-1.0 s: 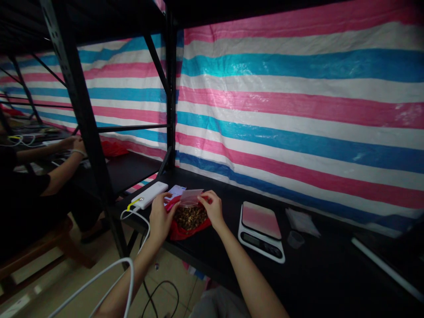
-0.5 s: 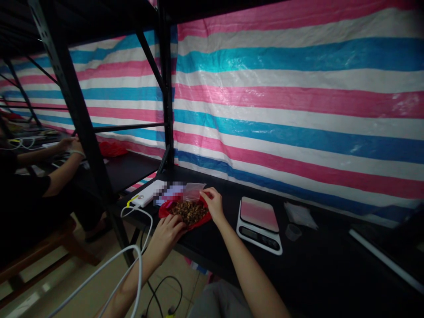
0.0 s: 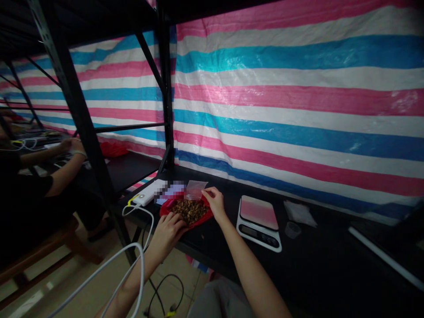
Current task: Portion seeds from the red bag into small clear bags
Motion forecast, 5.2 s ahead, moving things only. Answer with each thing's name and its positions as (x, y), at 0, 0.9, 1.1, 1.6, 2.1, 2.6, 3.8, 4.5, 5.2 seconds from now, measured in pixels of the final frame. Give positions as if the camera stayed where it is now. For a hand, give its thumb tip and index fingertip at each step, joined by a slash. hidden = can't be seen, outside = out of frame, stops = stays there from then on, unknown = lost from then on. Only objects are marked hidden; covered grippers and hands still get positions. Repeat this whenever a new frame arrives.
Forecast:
small clear zip bag: (195, 190) (198, 188) (199, 188) (198, 189) (198, 189) (203, 185) (257, 183) (251, 186) (252, 182)
left hand: (187, 228)/(187, 227) (180, 208)/(180, 208) (178, 208)/(180, 207) (206, 245)/(210, 237) (204, 237)/(203, 236) (184, 204)/(184, 202) (252, 188)/(251, 190) (248, 190)/(248, 193) (246, 189)/(245, 192)
right hand: (203, 191)/(203, 192) (206, 190)/(206, 191) (207, 190)/(207, 191) (207, 190)/(206, 191) (206, 190)/(205, 191) (211, 188)/(210, 188) (267, 187)/(265, 187) (259, 192)/(257, 195) (258, 192)/(256, 194)

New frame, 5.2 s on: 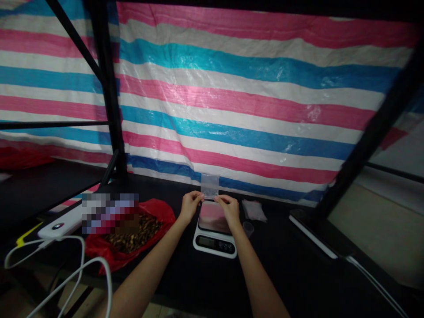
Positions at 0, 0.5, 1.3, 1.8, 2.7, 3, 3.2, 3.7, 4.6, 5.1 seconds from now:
small clear zip bag: (210, 186) (211, 185) (210, 188) (209, 190) (211, 186) (241, 177) (261, 182) (280, 200) (270, 213) (263, 211)
right hand: (216, 197)/(215, 199) (215, 196)/(214, 198) (213, 198)/(213, 201) (212, 200)/(212, 201) (218, 194)/(216, 196) (249, 188)/(245, 187) (269, 192)/(266, 191) (271, 196)/(280, 197) (263, 200)/(262, 198) (255, 199)/(244, 187)

